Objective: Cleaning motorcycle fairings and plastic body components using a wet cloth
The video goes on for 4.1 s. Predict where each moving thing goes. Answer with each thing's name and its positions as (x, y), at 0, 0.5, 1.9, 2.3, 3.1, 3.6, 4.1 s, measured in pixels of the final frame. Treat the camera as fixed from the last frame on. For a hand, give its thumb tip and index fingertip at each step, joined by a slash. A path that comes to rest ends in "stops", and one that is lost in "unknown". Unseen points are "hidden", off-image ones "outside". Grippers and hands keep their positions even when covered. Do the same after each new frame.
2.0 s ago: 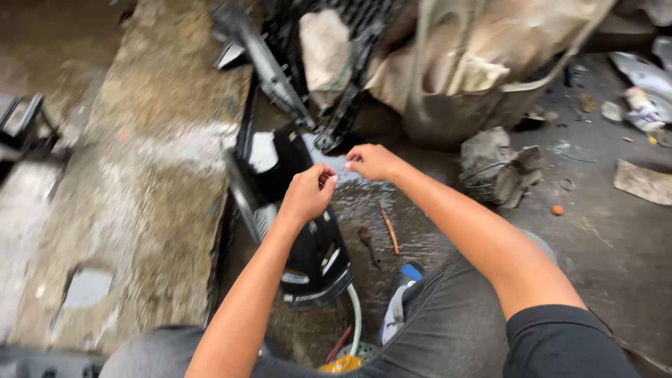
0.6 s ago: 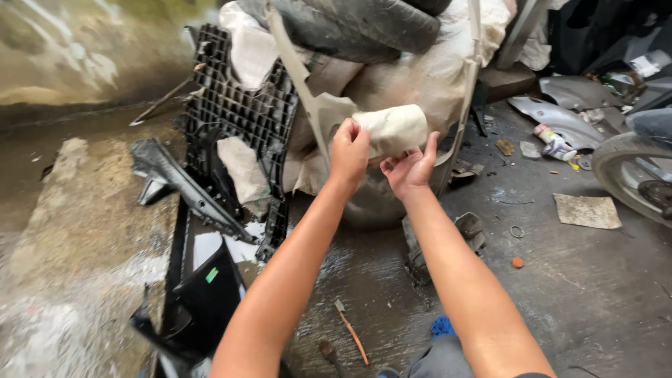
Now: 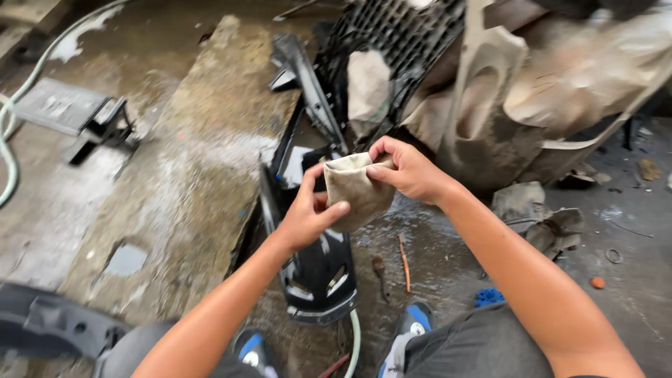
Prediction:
beige wiping cloth: (357, 189) (318, 223) (317, 219) (332, 223) (329, 195) (329, 207) (330, 206)
left hand: (343, 207)/(328, 169) (300, 212)/(296, 204) (304, 245)/(300, 203) (308, 228)/(299, 222) (307, 201)/(299, 196) (305, 220)/(321, 208) (315, 201)/(304, 183)
right hand: (368, 172)/(369, 160) (337, 218)/(330, 201) (335, 221)/(324, 201) (334, 210)/(331, 202) (334, 181)/(329, 167) (321, 216)/(310, 181) (324, 203)/(326, 172)

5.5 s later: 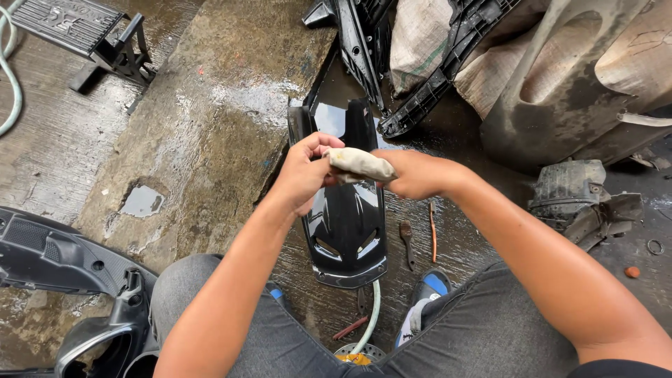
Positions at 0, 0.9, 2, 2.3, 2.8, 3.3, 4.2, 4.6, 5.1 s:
beige wiping cloth: (359, 165) (386, 187) (462, 146) (448, 159) (459, 152) (430, 160) (363, 197) (353, 130) (345, 152)
left hand: (342, 158)/(343, 142) (378, 218)/(384, 174) (442, 136)/(440, 141) (438, 170)/(439, 169) (461, 164)/(457, 160) (409, 159)/(391, 137) (326, 196)/(332, 190) (339, 169)/(324, 171) (295, 135)/(294, 101)
right hand: (390, 183)/(374, 175) (390, 208)/(401, 194) (469, 159)/(467, 161) (460, 164)/(455, 157) (474, 137)/(475, 143) (438, 159)/(438, 165) (381, 168)/(377, 177) (365, 141)/(347, 119) (359, 153)/(343, 137)

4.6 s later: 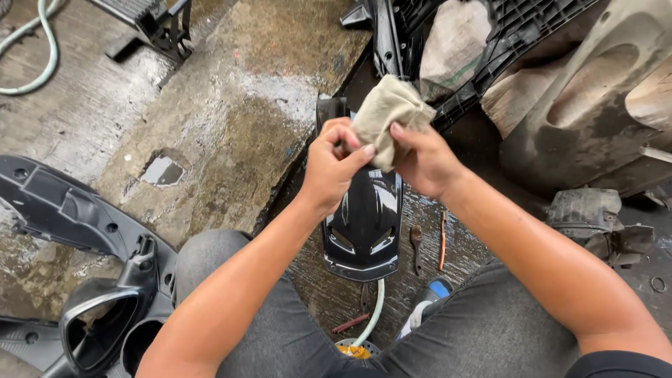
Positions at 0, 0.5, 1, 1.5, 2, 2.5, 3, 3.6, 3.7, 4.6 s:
beige wiping cloth: (391, 118) (373, 142) (365, 142) (363, 162) (362, 145) (359, 162) (356, 175) (350, 177) (351, 178) (357, 217)
left hand: (374, 149)/(359, 151) (326, 121)/(331, 88) (341, 124)/(340, 95) (340, 123)/(339, 96) (340, 123)/(339, 93) (345, 128)/(343, 94) (345, 128)/(344, 94) (344, 130)/(343, 92) stops
right hand: (399, 129)/(384, 109) (385, 145)/(373, 128) (359, 153)/(352, 136) (364, 172)/(354, 157) (359, 155)/(350, 138) (357, 172)/(349, 153) (353, 181)/(348, 170) (365, 179)/(349, 172) (361, 186)/(348, 170) (369, 225)/(351, 210)

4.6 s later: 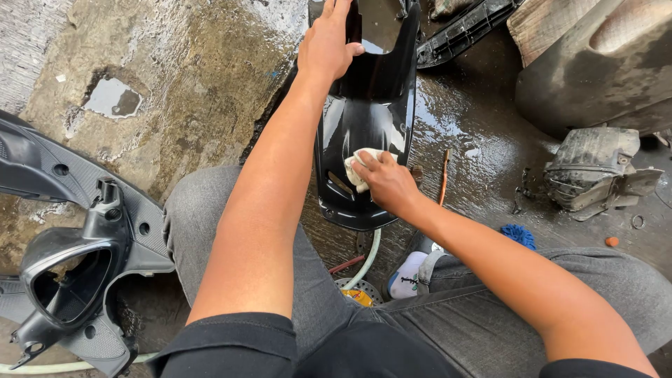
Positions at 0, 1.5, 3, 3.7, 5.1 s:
beige wiping cloth: (363, 167) (347, 127) (369, 153) (375, 155) (409, 29)
right hand: (377, 176)/(356, 159) (351, 139)/(335, 127) (385, 164)/(356, 148) (392, 164)/(369, 153) (411, 48)/(409, 13)

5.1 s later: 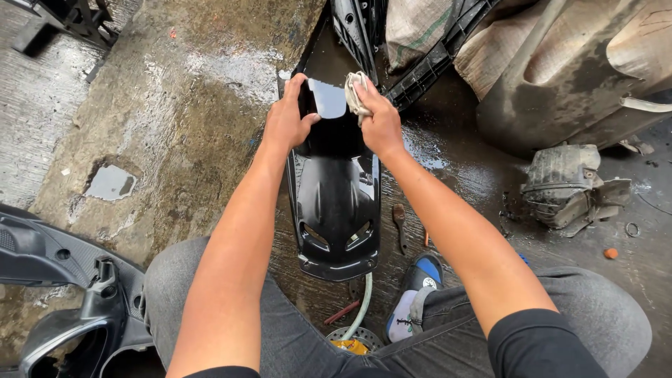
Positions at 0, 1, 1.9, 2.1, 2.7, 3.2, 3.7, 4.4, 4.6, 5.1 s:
beige wiping cloth: (358, 94) (348, 173) (364, 157) (362, 160) (362, 195) (363, 225) (373, 173) (385, 156) (382, 165) (378, 194)
left hand: (316, 117)/(306, 78) (312, 124)/(305, 81) (329, 149)/(282, 107) (338, 169)/(296, 134) (334, 168)/(293, 136) (338, 165)/(305, 154) (338, 167)/(303, 155) (338, 168)/(303, 159) (338, 168)/(303, 160) (337, 162)/(303, 156)
right hand: (364, 109)/(355, 83) (364, 169)/(351, 172) (386, 160)/(359, 149) (381, 168)/(355, 150) (380, 205)/(355, 190) (383, 223)/(361, 214) (389, 182)/(373, 167) (390, 166)/(381, 141) (395, 180)/(378, 157) (393, 211)/(374, 191)

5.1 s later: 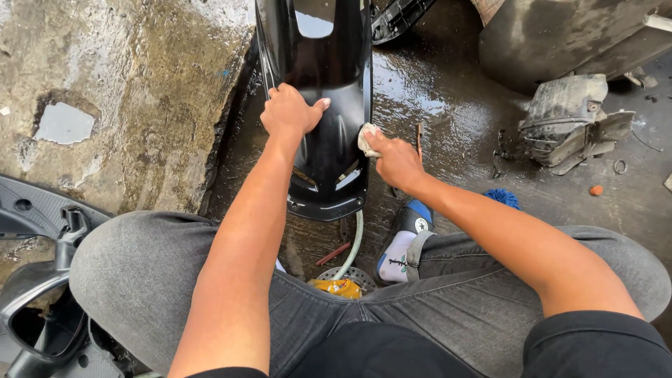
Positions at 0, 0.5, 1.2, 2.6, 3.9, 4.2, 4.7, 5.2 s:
beige wiping cloth: (370, 140) (367, 138) (337, 179) (368, 168) (375, 159) (355, 194) (348, 192) (384, 170)
right hand: (386, 158)/(366, 137) (383, 146)/(359, 128) (337, 191)/(320, 176) (368, 178)/(358, 164) (394, 162)/(376, 153) (374, 197)/(356, 190) (362, 206)/(342, 200) (395, 173)/(383, 173)

